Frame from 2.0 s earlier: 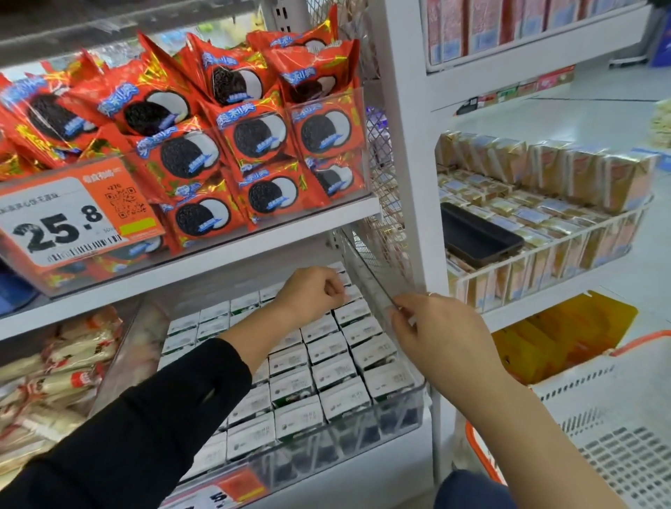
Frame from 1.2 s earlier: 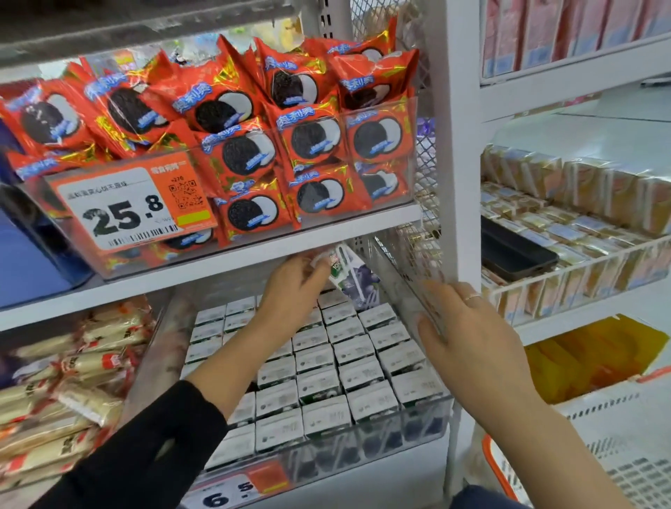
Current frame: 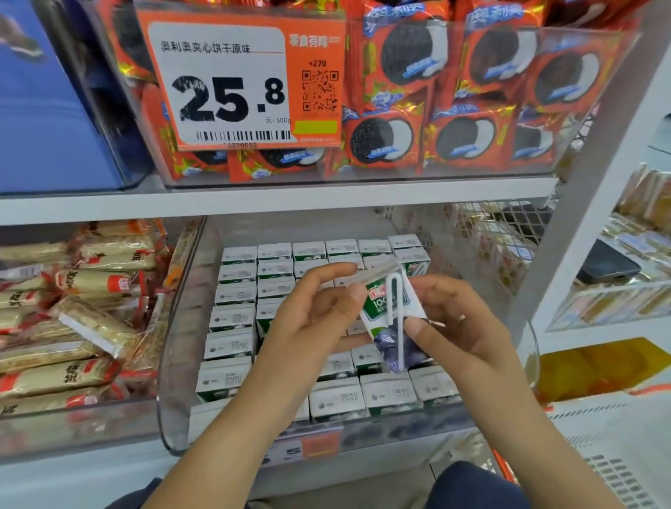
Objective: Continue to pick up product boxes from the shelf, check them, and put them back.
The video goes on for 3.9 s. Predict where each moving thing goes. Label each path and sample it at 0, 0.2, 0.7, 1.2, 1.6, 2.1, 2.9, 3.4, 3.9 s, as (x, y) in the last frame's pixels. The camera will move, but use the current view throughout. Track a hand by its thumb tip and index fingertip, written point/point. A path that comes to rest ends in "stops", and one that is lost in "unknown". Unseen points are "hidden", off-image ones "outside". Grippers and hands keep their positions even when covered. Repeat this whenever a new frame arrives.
small grape juice carton: (393, 315) (397, 320) (391, 302) (395, 312) (378, 319) (411, 295) (403, 308) (398, 314) (371, 289)
left hand: (365, 296)/(368, 268) (386, 324)/(377, 274) (372, 310)/(376, 285) (398, 322)/(392, 284) (385, 303)/(382, 293) (377, 291)/(383, 257) (382, 305)/(391, 297) (399, 321)/(404, 306) (366, 299)/(351, 256)
right hand: (405, 322)/(402, 288) (411, 328)/(413, 288) (416, 311)/(411, 277) (444, 315)/(402, 303) (404, 331)/(386, 300) (449, 293)/(409, 294) (407, 331)/(421, 277) (410, 338)/(424, 277) (419, 317)/(416, 267)

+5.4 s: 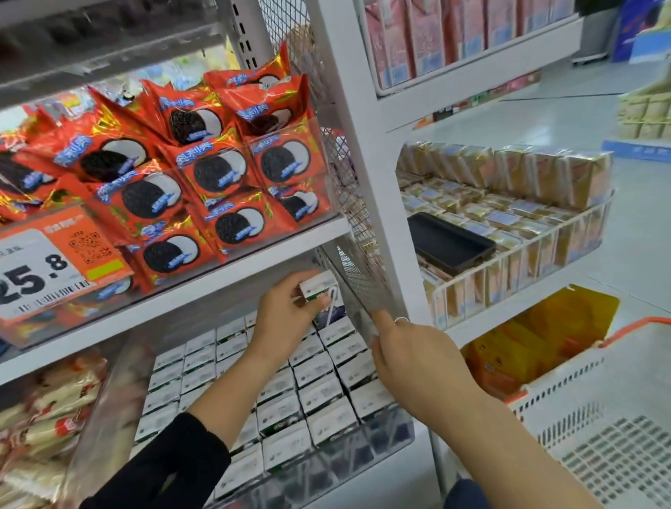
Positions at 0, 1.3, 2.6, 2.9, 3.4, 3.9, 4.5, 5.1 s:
small grape juice carton: (324, 297) (330, 314) stops
small grape juice carton: (337, 331) (338, 328) (239, 365) (240, 370) (246, 369) (235, 378) (226, 380) (227, 381)
left hand: (326, 297)/(323, 274) (342, 335)/(330, 321) (214, 366)/(237, 341) (215, 367)/(234, 340) (229, 365)/(241, 344) (223, 370)/(241, 347) (219, 365)/(238, 353) (234, 420)/(227, 345)
right hand: (374, 329)/(369, 314) (373, 331)/(365, 311) (252, 366)/(249, 361) (253, 374)/(258, 345) (240, 384)/(262, 342) (233, 404)/(237, 351) (238, 391)/(236, 374) (248, 415)/(247, 345)

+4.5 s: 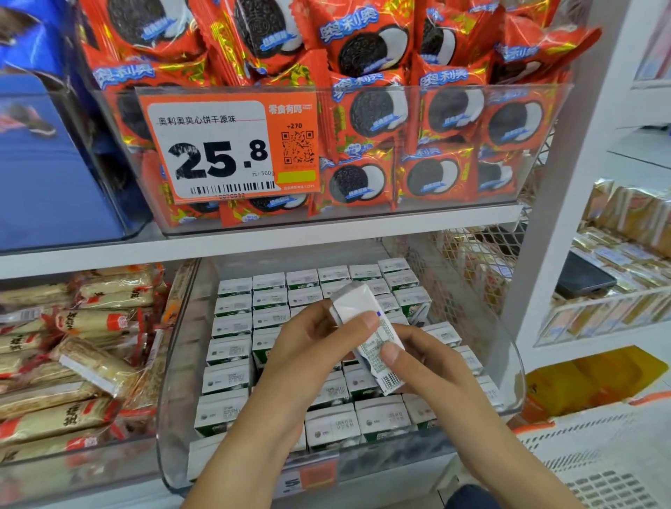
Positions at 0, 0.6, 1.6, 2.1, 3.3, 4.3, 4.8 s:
small grape juice carton: (371, 337) (382, 338) (393, 340) (403, 328) (405, 337) (426, 337) (411, 328)
left hand: (373, 319)/(377, 312) (401, 383)/(390, 302) (380, 378)/(376, 302) (397, 348)/(381, 292) (396, 374)/(386, 328) (417, 401)/(426, 303) (434, 356)/(412, 298)
right hand: (384, 352)/(364, 331) (386, 379)/(385, 306) (406, 368)/(428, 305) (418, 351)/(438, 299) (406, 368)/(427, 306) (464, 309)/(435, 324) (523, 300)/(497, 319)

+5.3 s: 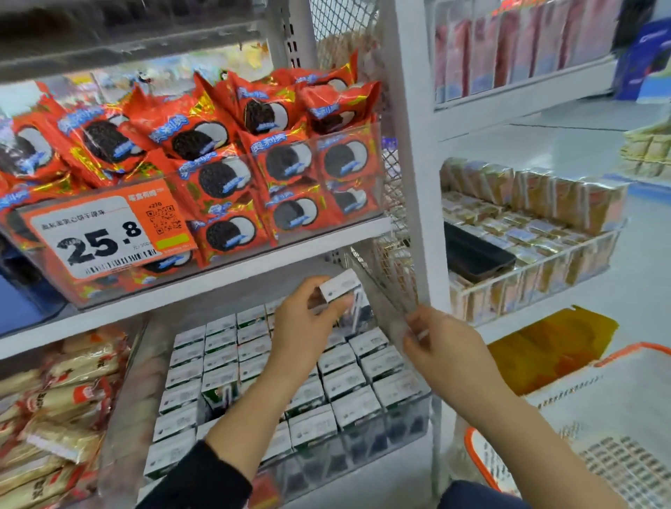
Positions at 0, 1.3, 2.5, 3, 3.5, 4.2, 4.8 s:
small grape juice carton: (347, 299) (361, 320) stops
small grape juice carton: (368, 341) (374, 339) (280, 352) (270, 358) (282, 356) (279, 351) (261, 355)
left hand: (350, 295)/(342, 281) (372, 350)/(357, 336) (270, 346)/(278, 326) (261, 346)/(273, 334) (254, 340)/(278, 331) (250, 335)/(272, 317) (269, 352)/(266, 312)
right hand: (398, 324)/(403, 328) (401, 321)/(402, 318) (293, 395)/(292, 330) (286, 406)/(291, 347) (302, 395)/(298, 331) (297, 388)/(310, 326) (285, 386)/(293, 340)

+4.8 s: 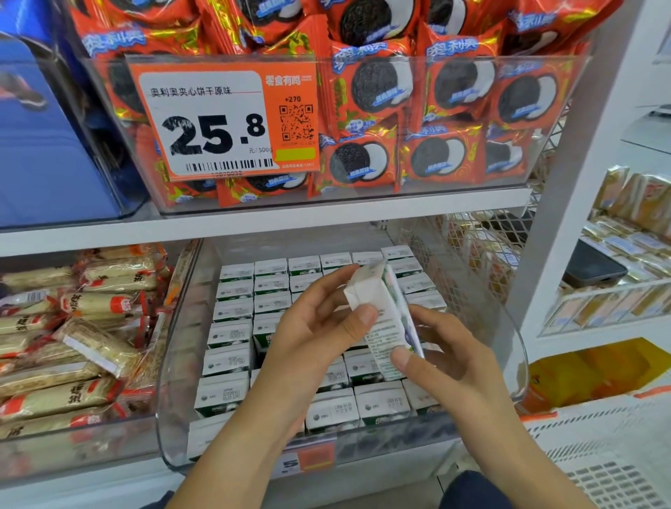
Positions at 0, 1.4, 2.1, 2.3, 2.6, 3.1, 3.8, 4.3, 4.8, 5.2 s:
small grape juice carton: (384, 320) (393, 313) (380, 309) (389, 310) (406, 325) (434, 284) (451, 306) (452, 325) hidden hidden
small grape juice carton: (456, 349) (456, 349) (456, 349) (456, 349) (456, 349) (456, 349) (456, 349) (456, 349) (461, 328) (426, 324)
left hand: (384, 318)/(366, 268) (393, 324)/(381, 290) (375, 316)/(377, 288) (385, 322)/(372, 272) (381, 323)/(382, 281) (427, 279)/(427, 249) (462, 314)/(466, 290) (454, 330)/(452, 317) (476, 329)/(453, 318) (391, 296)/(396, 301)
right hand: (393, 360)/(395, 308) (401, 336)/(416, 303) (404, 332)/(397, 303) (409, 340)/(401, 312) (400, 361)/(421, 321) (522, 321)/(524, 304) (507, 326)/(500, 326) (507, 327)/(500, 326) (508, 329)/(500, 320) (441, 368)/(454, 301)

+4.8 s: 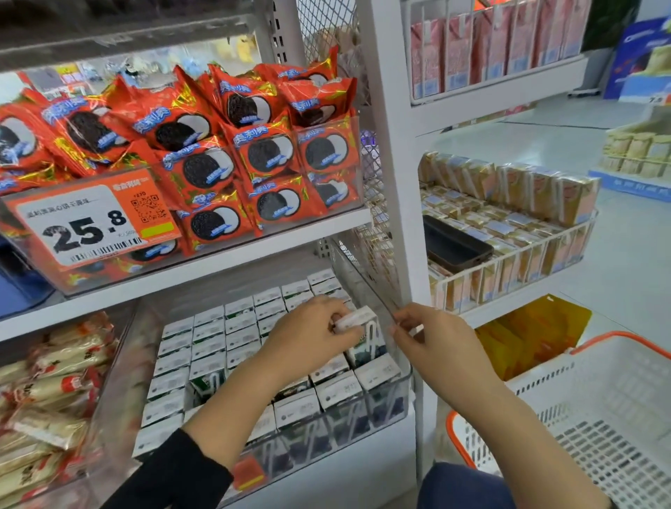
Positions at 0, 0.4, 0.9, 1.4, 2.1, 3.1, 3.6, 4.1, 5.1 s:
small grape juice carton: (359, 330) (304, 333) (266, 341) (270, 339) (268, 332) (255, 352) (259, 349) (266, 343) (299, 351)
left hand: (366, 328)/(354, 323) (274, 318)/(291, 320) (236, 344)/(246, 318) (230, 339)/(248, 317) (233, 329)/(253, 315) (260, 358)/(241, 317) (242, 361)/(249, 314) (258, 341)/(272, 328) (277, 349)/(297, 344)
right hand: (389, 321)/(387, 315) (307, 366)/(321, 309) (272, 371)/(268, 319) (278, 372)/(280, 309) (264, 374)/(282, 314) (266, 387)/(280, 333) (268, 384)/(282, 332) (270, 362)/(279, 331) (288, 368)/(292, 319)

